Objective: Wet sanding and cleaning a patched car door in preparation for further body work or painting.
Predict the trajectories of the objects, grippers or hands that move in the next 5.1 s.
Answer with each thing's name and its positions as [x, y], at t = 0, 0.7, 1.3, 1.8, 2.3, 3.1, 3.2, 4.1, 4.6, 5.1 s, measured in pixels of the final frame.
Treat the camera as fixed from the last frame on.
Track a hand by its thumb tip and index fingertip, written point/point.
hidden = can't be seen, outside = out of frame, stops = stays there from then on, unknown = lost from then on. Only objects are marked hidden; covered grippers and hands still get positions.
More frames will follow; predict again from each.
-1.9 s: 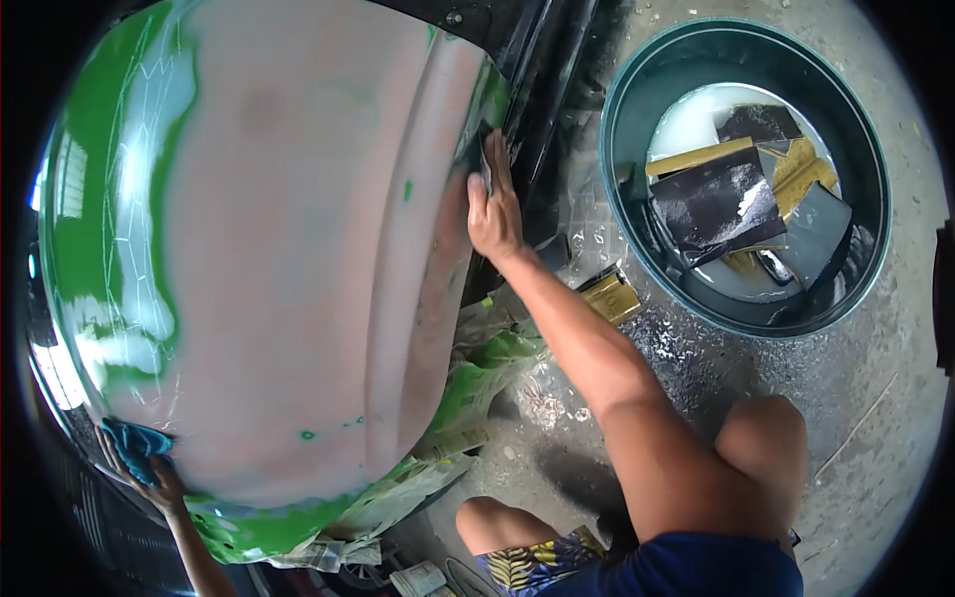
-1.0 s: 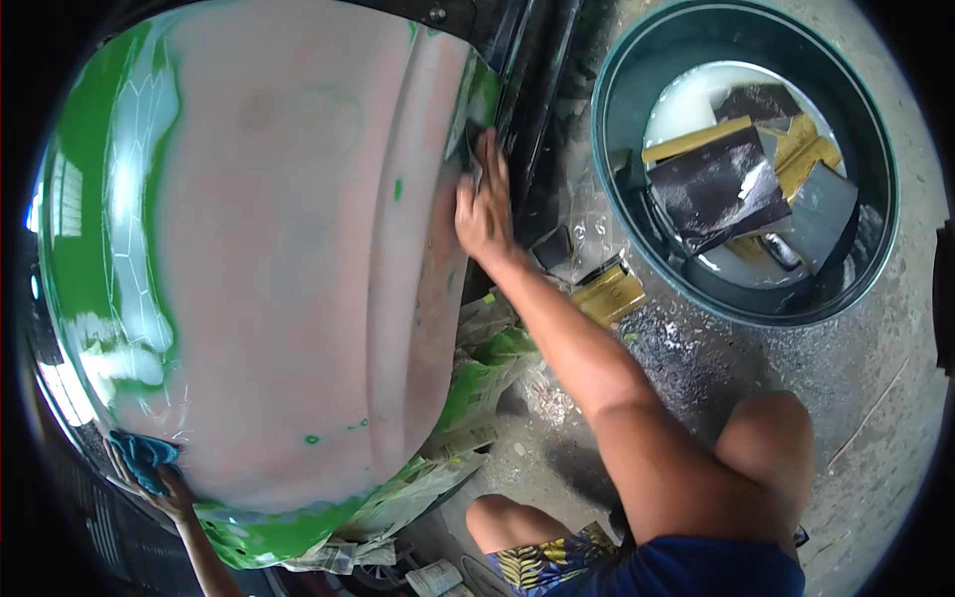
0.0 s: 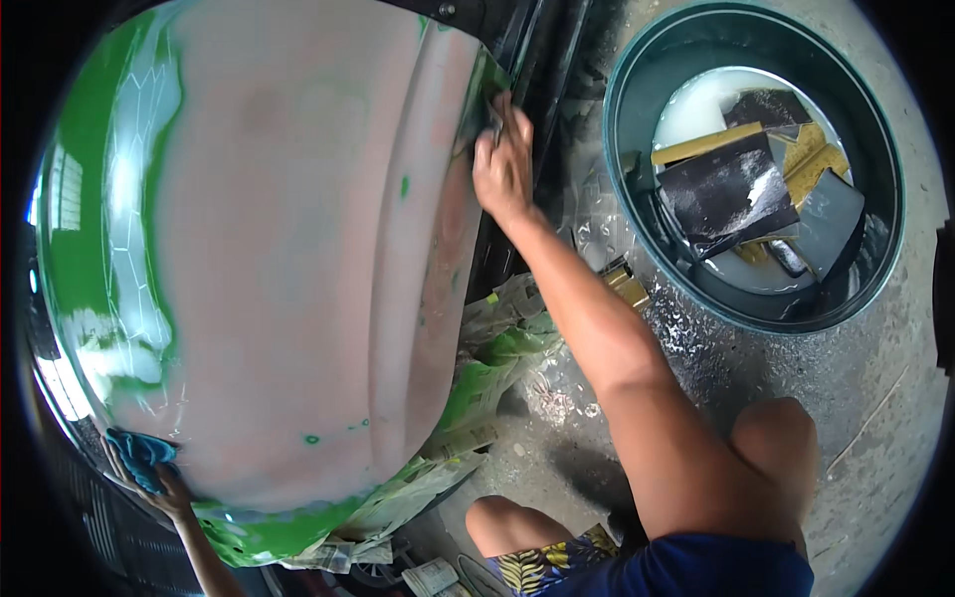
small dark sandpaper piece: [495, 113] [496, 80] [485, 117] [490, 118] [491, 109] [471, 191] [484, 120] [478, 162] [477, 153] [494, 105]
right hand: [487, 131]/[494, 100] [490, 95]/[497, 71] [472, 137]/[486, 109] [483, 143]/[497, 113] [486, 132]/[497, 106] [466, 217]/[482, 179] [479, 144]/[494, 111] [472, 192]/[485, 158] [471, 186]/[486, 147] [487, 124]/[497, 95]

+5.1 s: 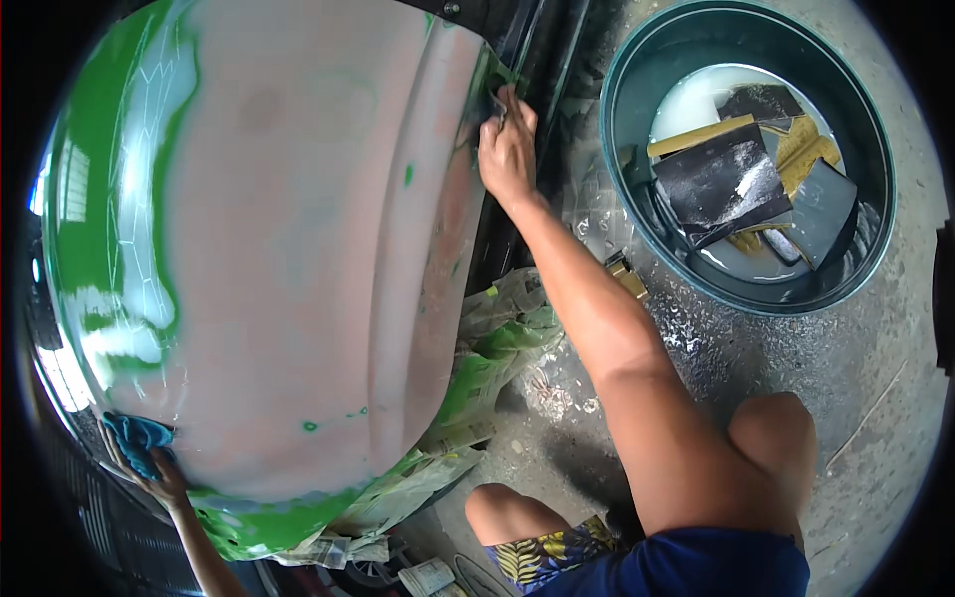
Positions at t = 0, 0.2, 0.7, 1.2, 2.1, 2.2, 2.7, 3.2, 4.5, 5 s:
small dark sandpaper piece: [498, 99] [501, 74] [474, 172] [468, 224] [477, 210] [469, 247] [485, 246] [552, 229] [520, 153] [502, 215]
blue cloth: [137, 439] [136, 439] [136, 435] [136, 429] [135, 425] [134, 426] [137, 423] [157, 430] [268, 566] [265, 571]
left hand: [146, 447]/[109, 432] [145, 445]/[109, 433] [145, 440]/[106, 428] [145, 433]/[108, 423] [140, 430]/[104, 417] [139, 431]/[103, 418] [141, 430]/[106, 419] [160, 437]/[135, 430] [247, 569]/[252, 558] [250, 573]/[251, 564]
right hand: [491, 117]/[501, 89] [494, 97]/[506, 71] [470, 205]/[484, 168] [460, 255]/[477, 218] [462, 240]/[463, 249] [462, 264]/[461, 251] [488, 256]/[481, 264] [554, 221]/[558, 214] [504, 159]/[496, 174] [489, 225]/[485, 233]

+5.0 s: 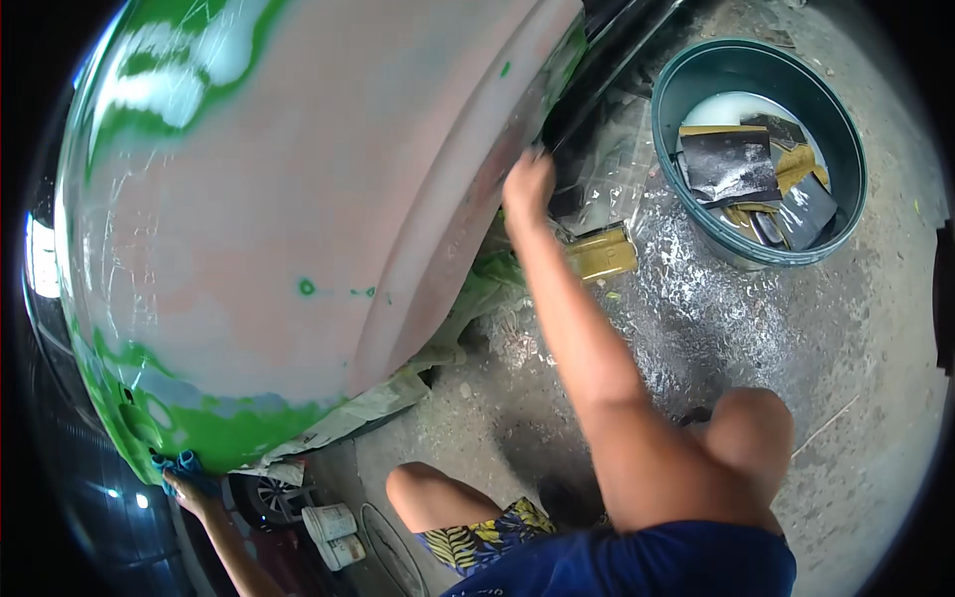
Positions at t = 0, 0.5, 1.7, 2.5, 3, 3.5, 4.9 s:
small dark sandpaper piece: [534, 152] [455, 300] [459, 287] [462, 194] [440, 231] [495, 199] [494, 94]
blue cloth: [179, 469] [174, 459] [180, 459] [178, 460] [183, 279] [755, 162] [152, 149]
left hand: [164, 466]/[166, 457] [170, 445]/[172, 444] [165, 456]/[170, 447] [160, 449]/[165, 446] [197, 259]/[171, 249] [745, 218]/[737, 157] [160, 188]/[162, 136]
right hand: [522, 155]/[512, 164] [462, 266]/[468, 257] [449, 288]/[442, 277] [456, 177]/[492, 153] [423, 238]/[456, 204] [492, 199]/[499, 190] [481, 90]/[529, 73]

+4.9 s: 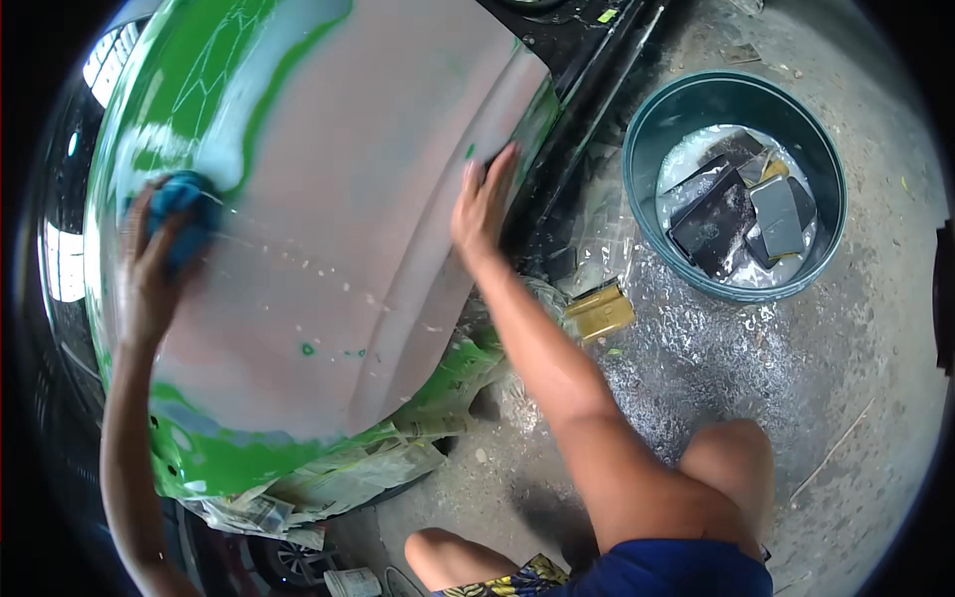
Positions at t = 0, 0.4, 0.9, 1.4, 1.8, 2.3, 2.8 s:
small dark sandpaper piece: [486, 169] [562, 63] [510, 142] [535, 109] [558, 58] [519, 122] [479, 194]
blue cloth: [182, 213] [135, 211] [136, 217] [137, 216] [123, 217] [131, 200] [132, 217]
left hand: [189, 250]/[191, 204] [139, 245]/[121, 196] [142, 247]/[123, 197] [142, 251]/[119, 200] [134, 254]/[112, 205] [134, 240]/[114, 195] [135, 265]/[118, 221]
right hand: [474, 166]/[517, 145] [517, 85]/[554, 78] [495, 122]/[538, 116] [524, 88]/[553, 89] [530, 63]/[569, 63] [506, 92]/[555, 87] [462, 192]/[514, 172]

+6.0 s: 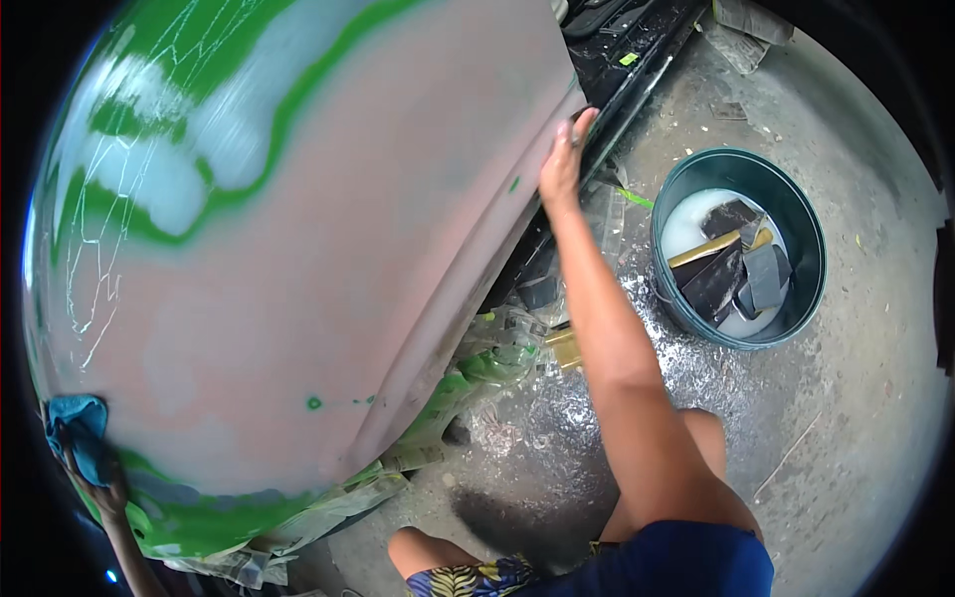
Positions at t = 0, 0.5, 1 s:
right hand: [565, 120]/[589, 109] [548, 116]/[571, 92] [525, 151]/[549, 116]

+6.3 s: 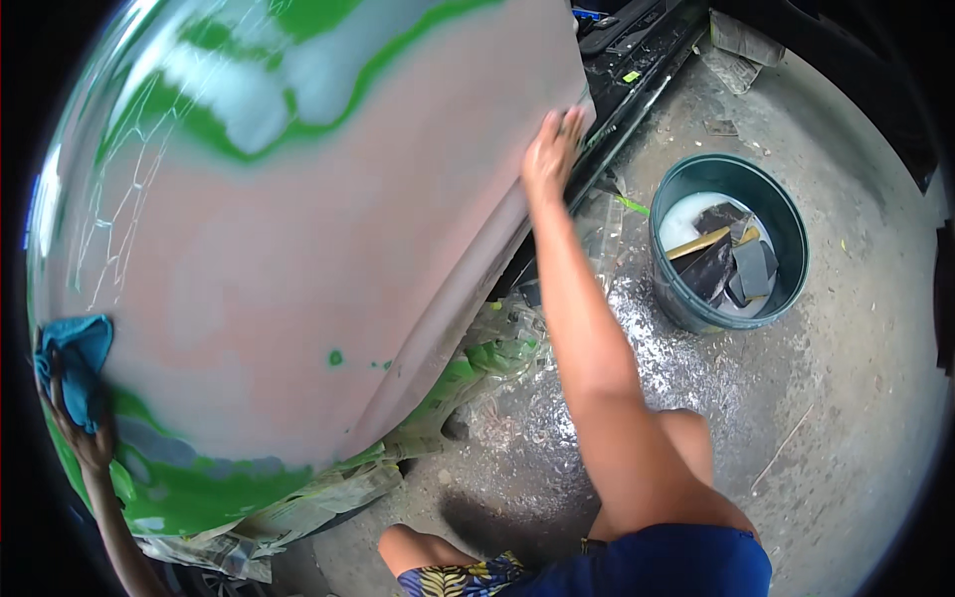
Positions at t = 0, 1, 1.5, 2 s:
blue cloth: [75, 360] [77, 386] stops
right hand: [533, 123]/[560, 118] [550, 106]/[570, 100] [551, 108]/[571, 101] [451, 239]/[491, 211]

